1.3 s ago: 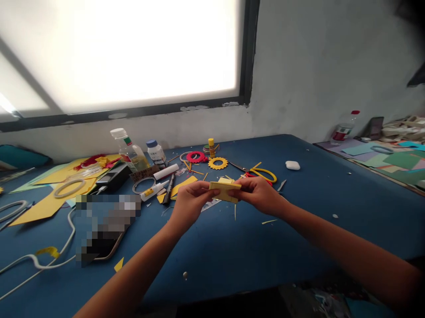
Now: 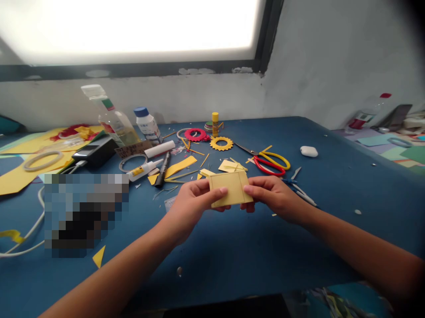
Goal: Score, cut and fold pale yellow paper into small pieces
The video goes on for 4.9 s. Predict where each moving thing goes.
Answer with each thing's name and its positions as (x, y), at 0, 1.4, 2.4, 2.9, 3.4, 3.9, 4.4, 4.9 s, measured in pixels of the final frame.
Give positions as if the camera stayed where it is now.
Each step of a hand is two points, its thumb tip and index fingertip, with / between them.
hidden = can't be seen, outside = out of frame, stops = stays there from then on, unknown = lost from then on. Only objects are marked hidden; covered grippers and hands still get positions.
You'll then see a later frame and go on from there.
pale yellow paper rectangle: (230, 189) (228, 178) stops
left hand: (231, 190)/(236, 186) (221, 179)/(221, 180) (220, 181)/(219, 182) (219, 179)/(220, 180) (218, 181)/(219, 176) stops
right hand: (242, 189)/(241, 201) (239, 180)/(241, 189) (238, 180)/(238, 187) (239, 182)/(242, 190) (242, 179)/(243, 187) (243, 179)/(244, 187) stops

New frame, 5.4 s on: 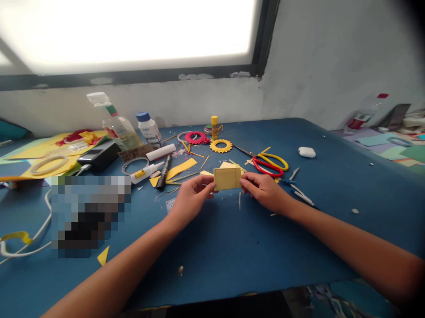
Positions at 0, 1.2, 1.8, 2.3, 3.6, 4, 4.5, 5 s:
pale yellow paper rectangle: (227, 178) (196, 165) (199, 172) (202, 174) (215, 174) (215, 192) stops
pale yellow paper square: hidden (236, 173) (236, 173) hidden (218, 179) (220, 177) (219, 183) (218, 183)
left hand: (219, 184)/(219, 181) (199, 169)/(198, 168) (198, 174)/(198, 167) (202, 178)/(201, 172) (217, 181)/(213, 176) (211, 181)/(211, 175) (212, 186)/(214, 189) (212, 185)/(214, 188)
right hand: (241, 182)/(243, 191) (241, 176)/(237, 172) (244, 167)/(236, 164) unknown

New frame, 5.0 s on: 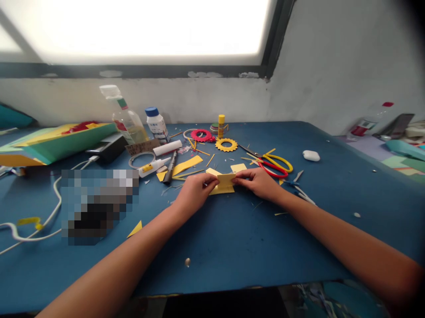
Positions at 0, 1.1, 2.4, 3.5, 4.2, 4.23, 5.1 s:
pale yellow paper rectangle: (222, 190) (224, 184) (225, 184) (229, 177) stops
left hand: (218, 182)/(220, 186) (223, 181)/(223, 183) (228, 183)/(227, 182) (229, 177)/(228, 177) stops
right hand: (233, 181)/(230, 182) (231, 179)/(231, 182) (232, 180)/(230, 183) (232, 173)/(228, 173) stops

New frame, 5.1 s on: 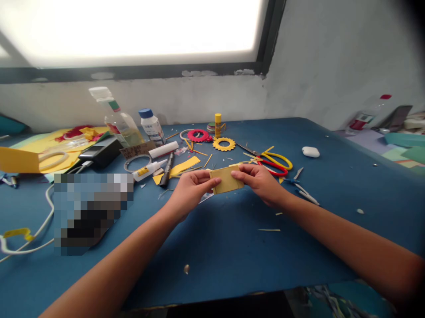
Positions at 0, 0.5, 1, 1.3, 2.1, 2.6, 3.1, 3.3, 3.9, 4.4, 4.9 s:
pale yellow paper rectangle: (227, 180) (227, 181) (226, 177) (227, 175) (225, 176) (266, 135) (278, 143) stops
pale yellow paper square: hidden hidden hidden hidden (220, 180) (225, 188) (224, 196) (230, 201) stops
left hand: (227, 181)/(226, 179) (226, 181)/(225, 180) (217, 180)/(213, 169) (217, 178)/(212, 172) (222, 177)/(208, 168) (224, 186)/(217, 179) (223, 191)/(220, 185) (222, 189)/(219, 187) (225, 182)/(221, 182) (240, 193)/(235, 183) (239, 194)/(235, 183)
right hand: (231, 173)/(227, 176) (231, 174)/(229, 178) (232, 173)/(233, 180) (233, 170)/(231, 175) (231, 174)/(232, 180) (268, 134)/(268, 134) (248, 166)/(245, 160) (232, 195)/(224, 189) (234, 192)/(229, 187) (234, 185)/(233, 176) (235, 184)/(237, 182)

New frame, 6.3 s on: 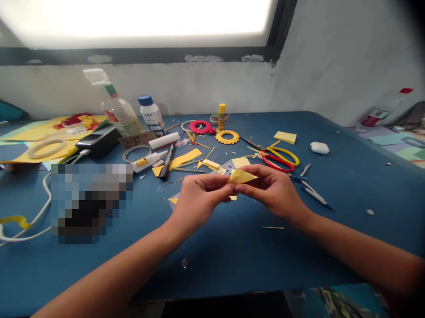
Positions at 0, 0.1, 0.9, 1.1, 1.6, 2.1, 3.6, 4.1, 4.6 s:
small folded pale yellow paper: (242, 177) (242, 177) (243, 174) (248, 167) (242, 175) (232, 174) (239, 181) (234, 178) (239, 183)
left hand: (243, 187)/(240, 181) (243, 188)/(239, 180) (244, 184)/(241, 177) (234, 174)/(231, 168) (241, 185)/(237, 177) (234, 180)/(226, 172) (238, 179)/(238, 176) (231, 178)/(231, 174) (239, 185)/(235, 185)
right hand: (238, 189)/(238, 173) (237, 189)/(237, 172) (241, 183)/(239, 183) (248, 175)/(248, 177) (245, 179)/(245, 186) (242, 179)/(240, 173) (241, 186)/(243, 190) (267, 155)/(264, 163) (242, 183)/(243, 189)

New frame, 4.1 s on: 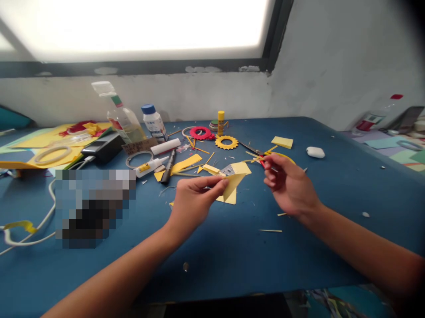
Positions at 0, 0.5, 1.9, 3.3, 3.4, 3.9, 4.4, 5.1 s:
small folded pale yellow paper: (232, 183) (237, 188) (234, 188) (237, 184) (236, 186) (236, 198) (230, 197) (237, 206)
left hand: (230, 182)/(229, 179) (238, 189)/(234, 189) (233, 180)/(235, 177) (240, 191)/(234, 185) (238, 188)/(232, 179) (234, 204)/(235, 203) (228, 202)/(231, 201) (227, 202)/(229, 204)
right hand: (263, 160)/(260, 168) (240, 187)/(241, 193) (244, 187)/(241, 181) (239, 191)/(238, 173) (240, 190)/(239, 170) (241, 198)/(233, 184) (235, 200)/(229, 195) (242, 203)/(236, 195)

